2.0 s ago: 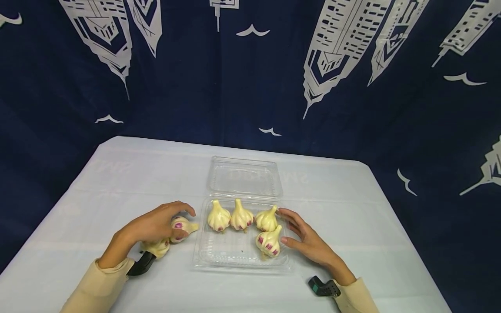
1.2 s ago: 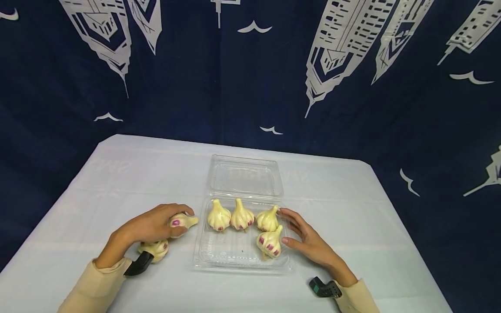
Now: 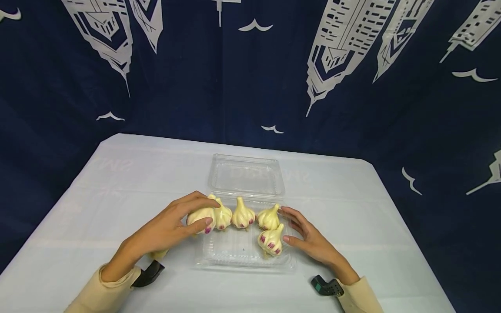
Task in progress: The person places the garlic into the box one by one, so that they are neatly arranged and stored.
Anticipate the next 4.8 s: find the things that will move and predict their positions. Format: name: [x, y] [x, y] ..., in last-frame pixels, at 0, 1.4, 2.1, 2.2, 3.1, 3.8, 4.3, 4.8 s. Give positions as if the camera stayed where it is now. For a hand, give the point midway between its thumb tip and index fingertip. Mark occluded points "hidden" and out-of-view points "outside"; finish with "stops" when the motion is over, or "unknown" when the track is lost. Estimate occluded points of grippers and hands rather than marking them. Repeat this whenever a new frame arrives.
garlic bulb with purple marks: [202, 219] [244, 240] [247, 243] stops
garlic bulb with purple marks: [159, 254] [159, 254] [159, 254] [159, 254] [159, 254] [159, 254] [157, 245] [156, 243]
left hand: [221, 214] [257, 236] [261, 238] [261, 238] [243, 227] [190, 228] [178, 235] [177, 238]

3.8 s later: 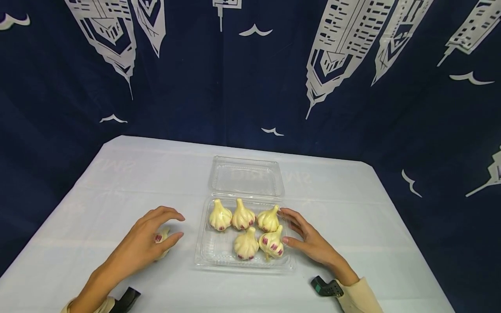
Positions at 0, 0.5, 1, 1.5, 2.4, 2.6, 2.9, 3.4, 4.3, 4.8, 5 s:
garlic bulb with purple marks: [160, 241] [157, 244] [157, 242] [157, 236] [176, 229] [181, 227] [193, 226] [209, 229] [218, 237] [219, 242] [219, 242]
left hand: [190, 229] [178, 235] [177, 238] [177, 232] [194, 228] [199, 225] [208, 221] [221, 225] [230, 235] [229, 240] [228, 240]

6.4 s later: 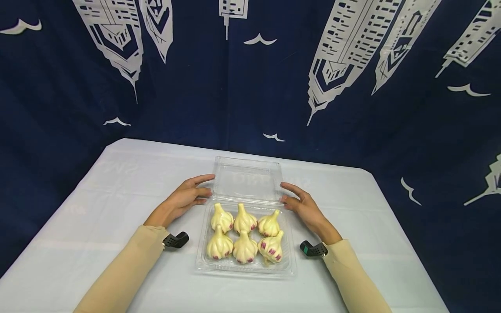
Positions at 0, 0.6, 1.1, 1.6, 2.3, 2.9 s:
clear plastic clamshell box: [247, 223] [248, 218] [248, 221] [248, 236] [246, 239] [246, 229]
left hand: [217, 184] [213, 174] [211, 184] [206, 207] [207, 253] [207, 240]
right hand: [287, 191] [298, 182] [309, 185] [314, 218] [300, 258] [294, 250]

